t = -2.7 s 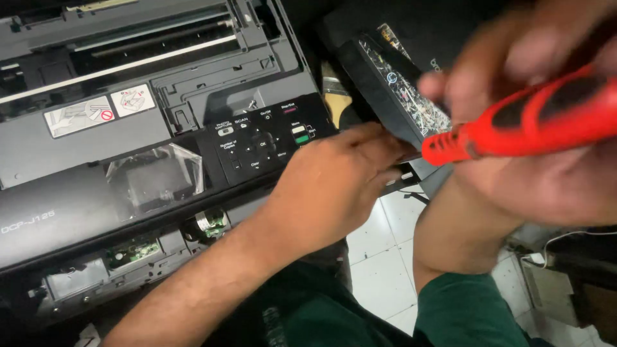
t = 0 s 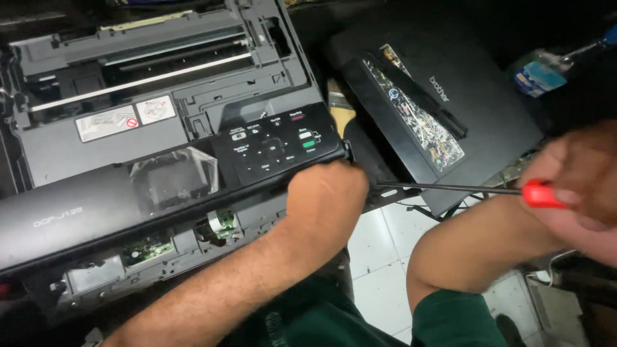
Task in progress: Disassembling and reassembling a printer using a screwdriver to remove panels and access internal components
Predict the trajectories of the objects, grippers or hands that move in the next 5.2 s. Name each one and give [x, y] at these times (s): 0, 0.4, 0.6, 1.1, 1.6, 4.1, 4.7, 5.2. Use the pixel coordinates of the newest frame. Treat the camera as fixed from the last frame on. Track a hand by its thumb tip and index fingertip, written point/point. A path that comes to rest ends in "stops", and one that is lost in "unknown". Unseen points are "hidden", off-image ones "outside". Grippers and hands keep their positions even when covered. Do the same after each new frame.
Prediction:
red-handled screwdriver: [535, 194] [501, 183] [498, 182] [505, 187] [534, 193] hidden hidden [194, 259]
left hand: [333, 199]/[346, 203] [326, 193]/[342, 199] [335, 187]/[343, 200] [361, 200]/[352, 190] [346, 206]/[361, 196] [175, 285]/[188, 290] [86, 346]/outside [101, 313]/[35, 286]
right hand: outside/[611, 213] outside/[586, 203] outside/[587, 205] outside/[595, 217] [591, 176]/[592, 224] unknown

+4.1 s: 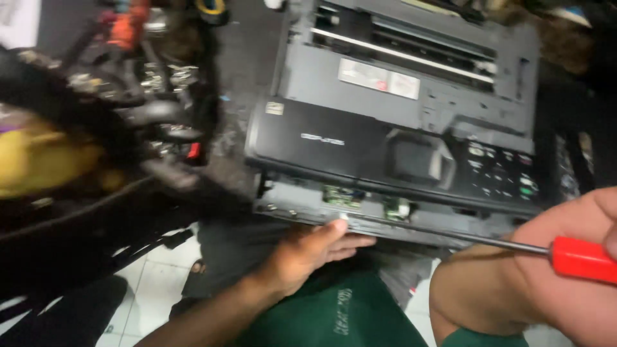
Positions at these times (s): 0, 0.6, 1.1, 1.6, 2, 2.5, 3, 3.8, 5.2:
red-handled screwdriver: hidden hidden [462, 227] [389, 229] [388, 233] hidden [398, 230] [424, 221] [493, 197]
left hand: [340, 226]/[350, 236] [267, 232]/[220, 172] [295, 215]/[259, 164] [278, 202]/[263, 155] [281, 201]/[260, 156] [331, 225]/[350, 212] [345, 225]/[342, 187] [352, 220]/[336, 211] [304, 209]/[306, 210]

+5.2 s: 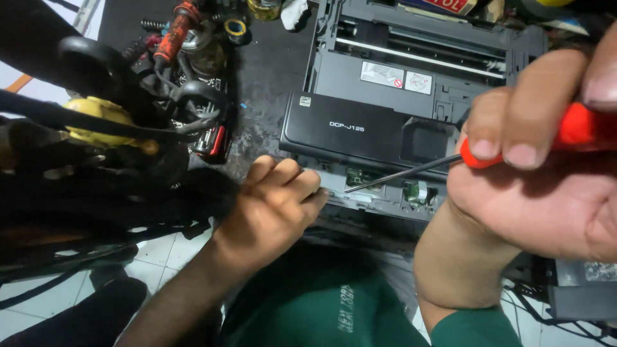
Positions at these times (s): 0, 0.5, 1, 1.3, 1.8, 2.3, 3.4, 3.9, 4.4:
red-handled screwdriver: [477, 154] [466, 159] [468, 160] [452, 163] [451, 168] [476, 169] [435, 183] [467, 182] [459, 181]
left hand: [319, 197]/[321, 199] [305, 188]/[313, 195] [315, 184]/[325, 182] [315, 195]/[318, 206] [321, 189]/[320, 199] [304, 197]/[310, 199] [318, 205]/[322, 186] [324, 210]/[328, 184] [332, 201]/[320, 193]
right hand: outside/[578, 119] outside/[570, 102] outside/[566, 103] [611, 135]/[547, 113] [613, 139]/[549, 118] [586, 168]/[523, 136] [557, 167]/[373, 95] [616, 111]/[498, 143] [614, 213]/[588, 188]

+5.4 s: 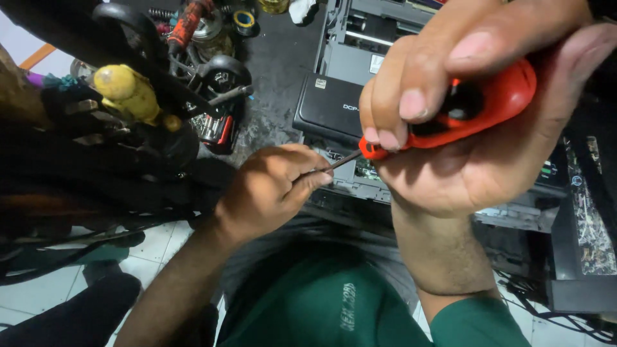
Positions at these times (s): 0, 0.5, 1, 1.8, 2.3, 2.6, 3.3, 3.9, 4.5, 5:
red-handled screwdriver: [429, 125] [382, 120] [396, 125] [367, 85] [380, 118] [361, 112] [475, 104] [504, 144] [608, 235] outside
left hand: [330, 175]/[328, 174] [329, 179]/[324, 176] [331, 174]/[334, 176] [339, 163]/[313, 171] [336, 165]/[322, 173] [341, 170]/[320, 162] [316, 206]/[318, 168] [322, 188]/[311, 173] [363, 188]/[358, 176] [481, 99]/[483, 106]
right hand: [498, 137]/[418, 108] [461, 179]/[351, 177] [418, 186]/[393, 53] [350, 61]/[328, 104] [437, 85]/[319, 89] [444, 69]/[377, 87] [540, 75]/[429, 138] [491, 157]/[448, 120] outside outside

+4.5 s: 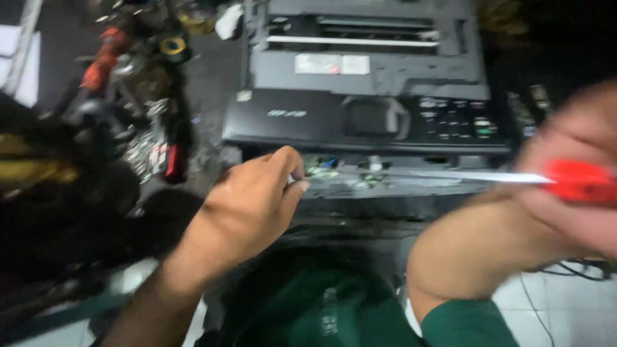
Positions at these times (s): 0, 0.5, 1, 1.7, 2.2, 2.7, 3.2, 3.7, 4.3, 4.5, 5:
red-handled screwdriver: [550, 180] outside outside [557, 60] [555, 97] stops
long black plastic strip: [555, 136] [555, 136] [555, 136] [555, 136] [555, 136] [567, 136] [559, 143] [601, 179] [534, 196] [532, 197] [527, 193]
left hand: [301, 188]/[292, 178] [409, 76]/[412, 82] [420, 81]/[418, 75] [336, 164]/[331, 151] [326, 192]/[328, 168] [388, 177]/[386, 185] [396, 174]/[390, 189] [347, 219]/[334, 195] [264, 194]/[231, 156] [268, 188]/[234, 152] [264, 182]/[237, 144]
right hand: [606, 162]/[615, 151] outside outside [539, 65]/[556, 37] [570, 105]/[598, 71] [561, 133]/[569, 120] [544, 144]/[559, 134] [594, 173]/[589, 153] [494, 192]/[505, 180] [493, 193]/[502, 183] [493, 188]/[499, 177]

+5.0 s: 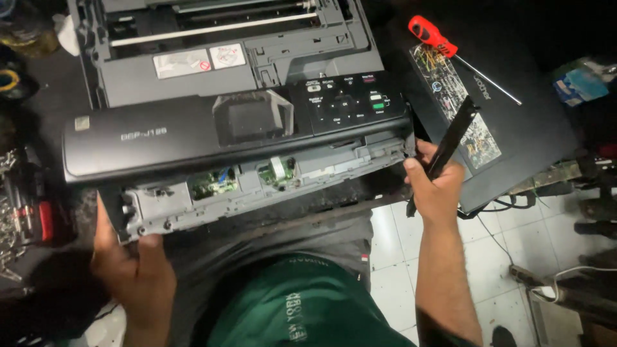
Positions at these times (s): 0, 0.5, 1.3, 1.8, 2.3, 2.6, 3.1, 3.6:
long black plastic strip: [443, 154] [428, 216] [277, 244] [269, 225] [260, 214] [289, 222] [374, 223] [482, 100]
grey Brother printer body: [236, 82] [239, 73] [244, 69] stops
black printer control panel: [243, 121] [234, 120] [249, 109] [249, 109] [249, 109] [249, 109] [249, 109] [251, 115]
left hand: [144, 231]/[97, 195] [112, 228]/[78, 185] [251, 246]/[233, 225] [223, 224]/[216, 234] [206, 223]/[191, 233] [138, 241]/[113, 235] [256, 185]/[245, 89] [289, 158]/[299, 65]
right hand: [410, 158]/[415, 145] [414, 211]/[436, 196] [305, 250]/[276, 217] [318, 223]/[312, 208] [311, 207]/[311, 201] [330, 215]/[326, 212] [397, 224]/[403, 218] [506, 138]/[503, 101]

